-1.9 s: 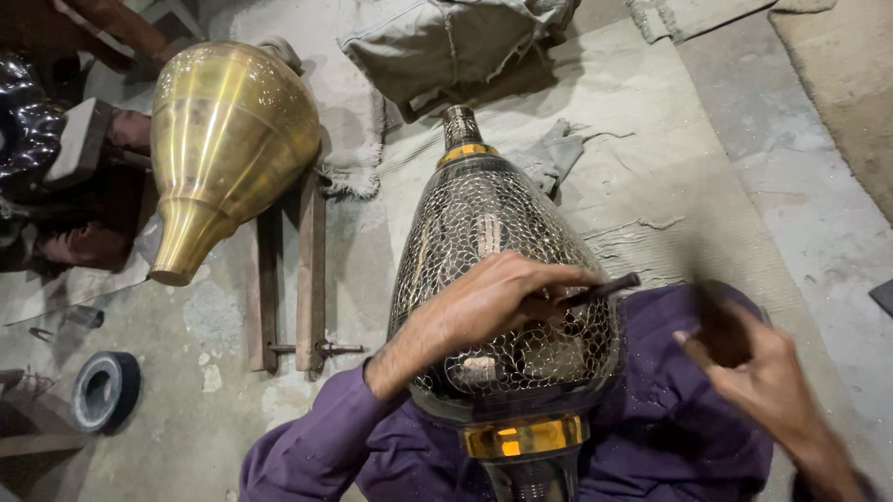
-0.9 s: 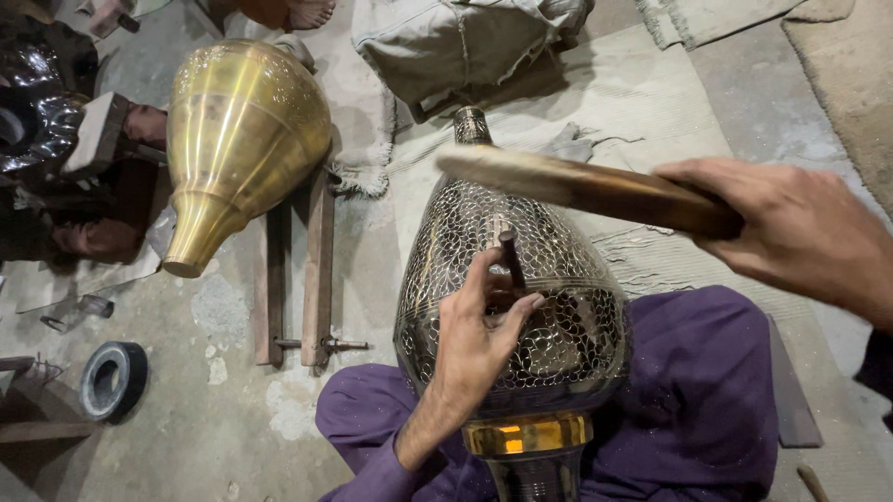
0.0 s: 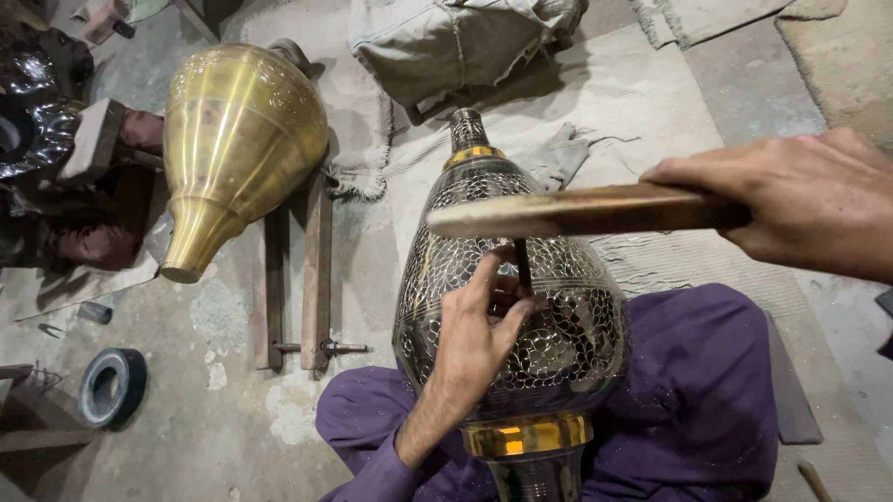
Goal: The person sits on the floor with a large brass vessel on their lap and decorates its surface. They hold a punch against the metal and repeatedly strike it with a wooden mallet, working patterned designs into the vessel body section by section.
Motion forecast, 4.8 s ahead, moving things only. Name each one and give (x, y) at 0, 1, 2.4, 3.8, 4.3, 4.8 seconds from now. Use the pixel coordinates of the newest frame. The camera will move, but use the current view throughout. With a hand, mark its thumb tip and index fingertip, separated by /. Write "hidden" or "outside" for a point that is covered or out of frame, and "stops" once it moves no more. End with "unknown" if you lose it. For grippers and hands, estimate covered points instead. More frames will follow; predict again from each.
dark metal punch: (523, 265) (593, 276) (632, 329) (572, 260) (600, 275) (550, 247)
wooden mallet stick: (589, 211) (684, 254) (748, 369) (733, 238) (683, 258) (673, 245)
left hand: (526, 294)/(518, 260) (562, 316)/(580, 265) (587, 330)/(629, 320) (568, 303)/(568, 249) (576, 314)/(597, 258) (553, 290)/(545, 233)
right hand: (723, 217)/(670, 185) (734, 321)/(735, 273) (709, 380)/(722, 367) (768, 302)/(744, 230) (742, 334)/(739, 279) (703, 320)/(711, 246)

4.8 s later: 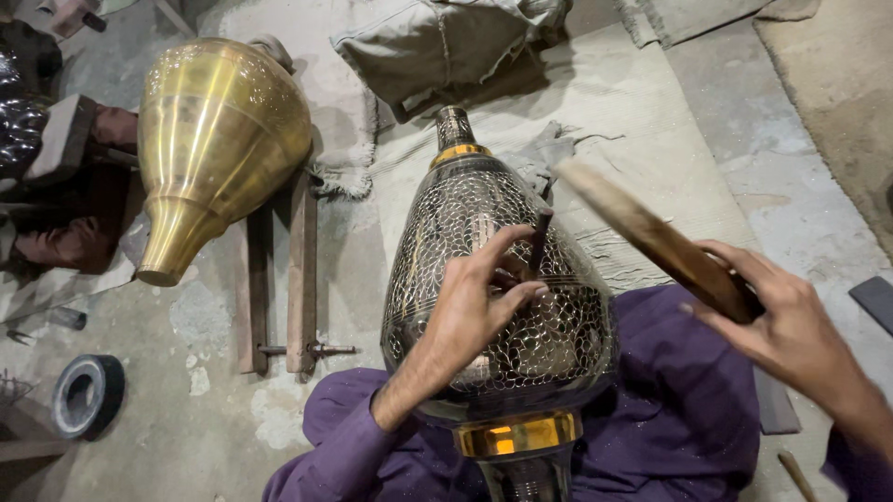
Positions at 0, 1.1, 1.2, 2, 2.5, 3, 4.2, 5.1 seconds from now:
dark metal punch: (539, 244) (557, 249) (567, 254) (615, 281) (621, 315) (623, 321) (563, 249) (513, 244)
wooden mallet stick: (659, 241) (619, 213) (690, 164) (687, 297) (708, 332) (720, 327) (630, 214) (607, 234)
left hand: (542, 287)/(533, 230) (551, 293)/(552, 243) (553, 298)/(562, 241) (576, 312)/(617, 268) (582, 317)/(627, 312) (582, 305)/(622, 306) (551, 295)/(558, 245) (528, 275)/(512, 229)
right hand: (688, 314)/(695, 242) (716, 261)/(685, 210) (689, 259)/(687, 204) (710, 364)/(720, 311) (706, 358)/(734, 333) (691, 348)/(720, 330) (704, 258)/(683, 210) (703, 268)/(647, 224)

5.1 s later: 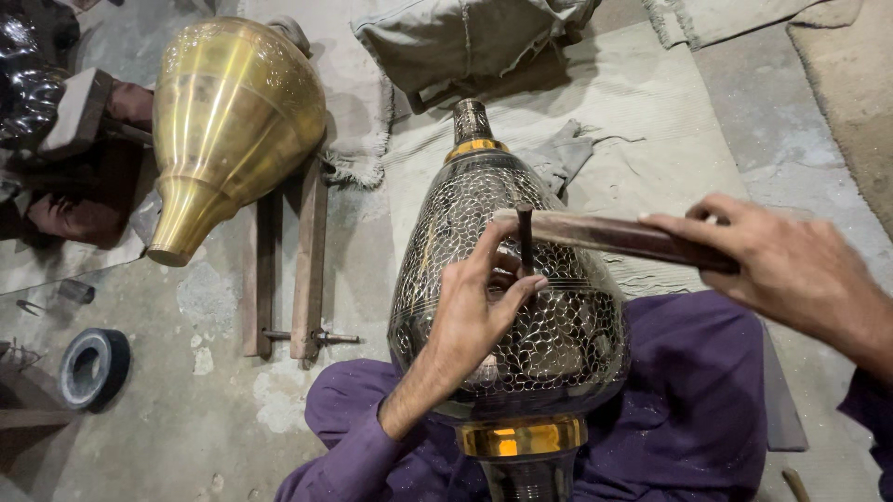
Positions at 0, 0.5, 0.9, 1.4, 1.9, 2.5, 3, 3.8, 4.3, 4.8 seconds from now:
dark metal punch: (526, 244) (521, 245) (537, 246) (573, 245) (593, 260) (616, 298) (615, 285) (559, 239) (546, 240) (549, 231)
wooden mallet stick: (621, 238) (580, 131) (590, 192) (655, 218) (673, 292) (715, 317) (730, 290) (706, 131) (657, 112) (658, 144)
left hand: (540, 277)/(526, 229) (523, 272)/(514, 229) (543, 278)/(530, 236) (558, 290)/(570, 238) (562, 292)/(598, 244) (565, 302)/(613, 289) (566, 298)/(613, 271) (550, 276)/(556, 229) (544, 282)/(541, 235) (545, 278)/(544, 225)
right hand: (718, 279)/(663, 230) (679, 179)/(635, 116) (709, 216)/(658, 171) (737, 285)/(713, 220) (713, 351)/(708, 285) (717, 358)/(742, 323) (718, 335)/(750, 293) (703, 232)/(707, 168) (685, 216)/(678, 168) (708, 226)/(695, 156)

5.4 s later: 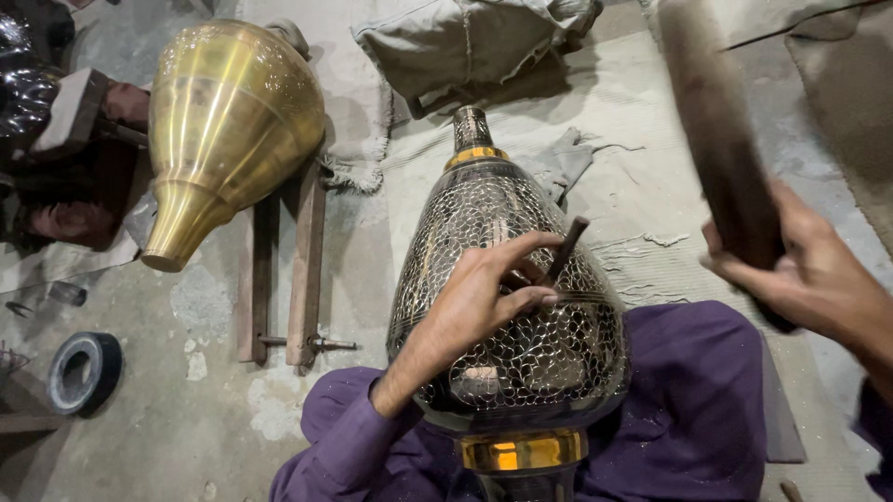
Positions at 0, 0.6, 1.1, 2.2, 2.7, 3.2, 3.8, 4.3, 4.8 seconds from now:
dark metal punch: (565, 251) (577, 260) (609, 290) (614, 291) (609, 276) (575, 240) (539, 236) (513, 234) (511, 233)
wooden mallet stick: (726, 156) (671, 249) (650, 316) (766, 309) (720, 280) (683, 200) (624, 123) (611, 148) (595, 111)
left hand: (550, 289)/(565, 240) (559, 302)/(577, 244) (568, 310)/(610, 280) (562, 297)/(613, 282) (571, 301)/(608, 264) (552, 283)/(565, 240) (544, 282)/(533, 235) (532, 270)/(515, 229) (533, 271)/(511, 230)
right hand: (705, 264)/(711, 215) (743, 320)/(735, 260) (687, 379)/(691, 318) (708, 362)/(746, 343) (729, 352)/(746, 296) (727, 268)/(720, 202) (682, 205)/(662, 132) (683, 208)/(657, 125) (697, 174)/(635, 99)

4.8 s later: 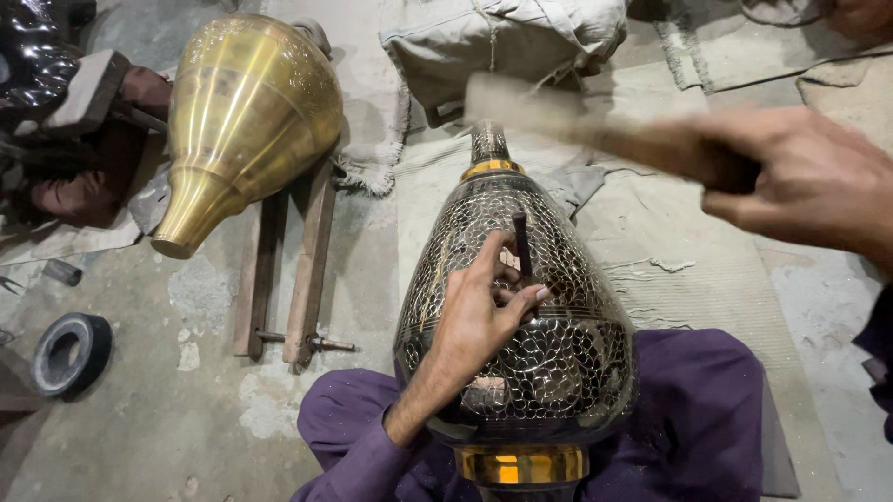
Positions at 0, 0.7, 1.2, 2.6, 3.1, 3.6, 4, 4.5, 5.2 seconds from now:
dark metal punch: (523, 247) (542, 244) (546, 248) (442, 263) (574, 249) (595, 279) (595, 286) (588, 280) (580, 274)
wooden mallet stick: (614, 134) (656, 177) (676, 151) (813, 360) (822, 319) (744, 262) (679, 283) (673, 269) (773, 248)
left hand: (542, 285)/(523, 244) (546, 289)/(538, 235) (546, 292)/(541, 242) (459, 301)/(435, 240) (556, 291)/(574, 233) (564, 317)/(597, 264) (562, 313)/(600, 271) (558, 311)/(588, 266) (558, 313)/(580, 266)
right hand: (711, 204)/(654, 126) (748, 222)/(694, 154) (749, 218)/(734, 151) (730, 387)/(750, 387) (705, 379)/(723, 376) (696, 358)/(719, 339) (714, 335)/(732, 317) (709, 332)/(726, 288) (723, 326)/(740, 298)

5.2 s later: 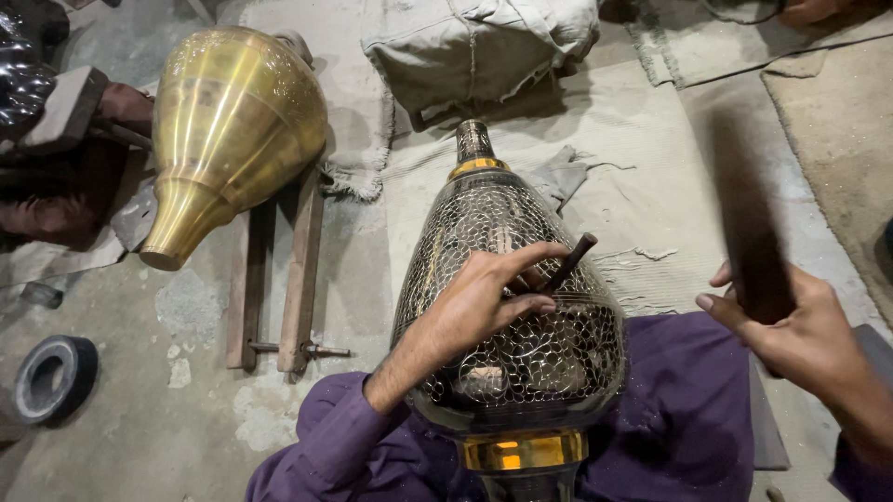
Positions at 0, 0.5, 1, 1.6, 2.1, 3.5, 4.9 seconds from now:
dark metal punch: (569, 264) (593, 280) (579, 270) (576, 266) (405, 274) (424, 249) (391, 298)
wooden mallet stick: (749, 230) (765, 272) (735, 256) (779, 235) (718, 302) (707, 274) (663, 339)
left hand: (550, 303)/(569, 256) (556, 310)/(588, 268) (552, 308)/(579, 259) (554, 304)/(577, 251) (426, 306)/(406, 261) (448, 278)/(427, 237) (400, 287)/(416, 291)
right hand: (708, 307)/(722, 280) (702, 332)/(715, 316) (715, 323)/(725, 302) (701, 316)/(730, 276) (707, 374)/(716, 347) (687, 346)/(701, 328) (634, 360)/(626, 336)

